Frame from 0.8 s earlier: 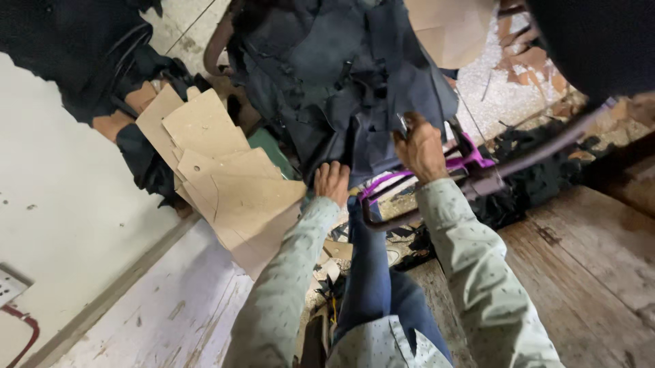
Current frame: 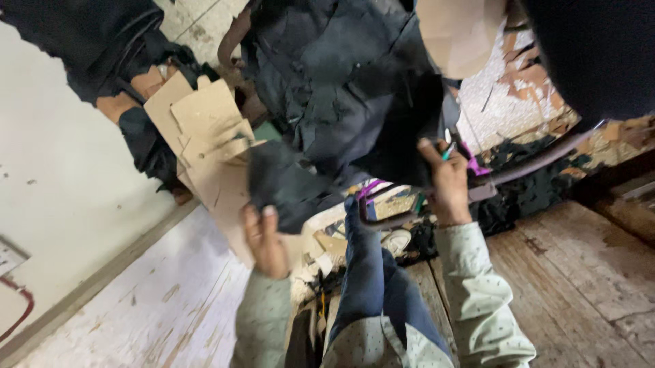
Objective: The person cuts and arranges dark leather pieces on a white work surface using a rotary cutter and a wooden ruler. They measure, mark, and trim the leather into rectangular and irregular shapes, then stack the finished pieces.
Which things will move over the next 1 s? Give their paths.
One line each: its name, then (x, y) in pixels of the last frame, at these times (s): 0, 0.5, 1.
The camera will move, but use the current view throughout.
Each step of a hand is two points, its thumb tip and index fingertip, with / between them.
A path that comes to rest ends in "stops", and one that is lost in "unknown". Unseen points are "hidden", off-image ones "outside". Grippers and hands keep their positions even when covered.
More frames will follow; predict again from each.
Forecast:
small dark leather piece: (289, 186) (337, 222) (310, 237)
large black leather sheet: (389, 118) (394, 116) (373, 119)
teal-handled metal cutter: (447, 146) (397, 218) hidden
left hand: (268, 209)/(265, 194) (322, 227)/(317, 206) (300, 256)/(296, 242)
right hand: (418, 149)/(417, 154) (378, 216)/(373, 203) (410, 127)/(429, 116)

